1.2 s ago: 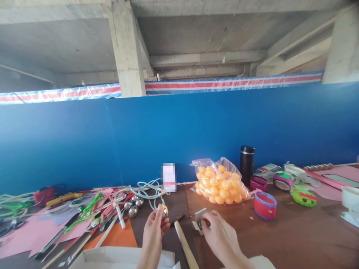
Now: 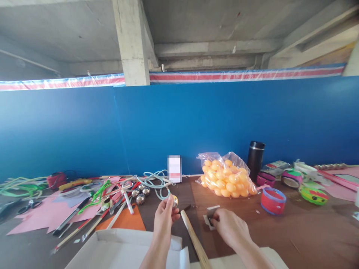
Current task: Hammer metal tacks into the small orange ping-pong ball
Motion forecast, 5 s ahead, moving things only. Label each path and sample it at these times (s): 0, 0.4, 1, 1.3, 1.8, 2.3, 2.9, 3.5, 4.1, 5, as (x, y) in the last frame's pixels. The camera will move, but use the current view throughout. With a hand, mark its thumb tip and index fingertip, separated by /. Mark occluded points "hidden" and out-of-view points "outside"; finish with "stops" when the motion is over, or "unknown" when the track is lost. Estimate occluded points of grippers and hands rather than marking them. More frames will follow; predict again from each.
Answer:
orange ping-pong ball studded with metal tacks: (174, 201) (175, 201) (175, 201) (175, 201) (175, 201) (175, 202) (175, 202) (175, 202) (176, 202) (189, 206)
left hand: (174, 196)/(174, 200) (174, 196)/(174, 200) (174, 196)/(175, 200) (174, 196)/(175, 201) (174, 196)/(175, 200) (175, 197)/(175, 200) (175, 196)/(175, 200) (175, 196)/(175, 200) (176, 196)/(176, 200) (188, 204)/(189, 199)
right hand: (217, 219)/(216, 224) (218, 219)/(217, 222) (217, 219)/(217, 224) (217, 219)/(217, 224) (218, 218)/(218, 223) (216, 219)/(216, 224) (217, 218)/(217, 223) (217, 218)/(216, 221) (212, 208)/(214, 217) (204, 207)/(204, 211)

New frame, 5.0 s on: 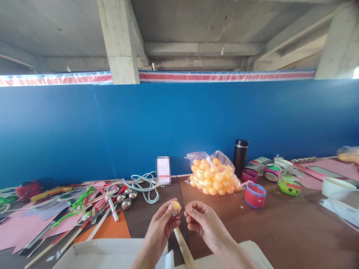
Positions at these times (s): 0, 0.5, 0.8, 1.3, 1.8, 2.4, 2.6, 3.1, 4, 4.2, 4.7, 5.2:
orange ping-pong ball studded with metal tacks: (176, 208) (179, 211) (179, 211) (180, 212) (180, 213) (180, 215) (180, 214) (180, 215) stops
left hand: (173, 206)/(176, 200) (177, 208)/(180, 202) (178, 209)/(180, 202) (178, 208)/(180, 203) (179, 208)/(182, 205) (179, 209)/(182, 206) (179, 209)/(183, 206) (179, 209)/(183, 206) (179, 210)/(183, 207) (180, 210)/(184, 208) stops
right hand: (189, 208)/(189, 211) (185, 210)/(184, 212) (185, 211)/(184, 212) (185, 211)/(187, 215) (186, 211)/(189, 216) (186, 213)/(189, 218) (186, 213)/(188, 217) (187, 213)/(189, 218) (184, 213)/(187, 218) stops

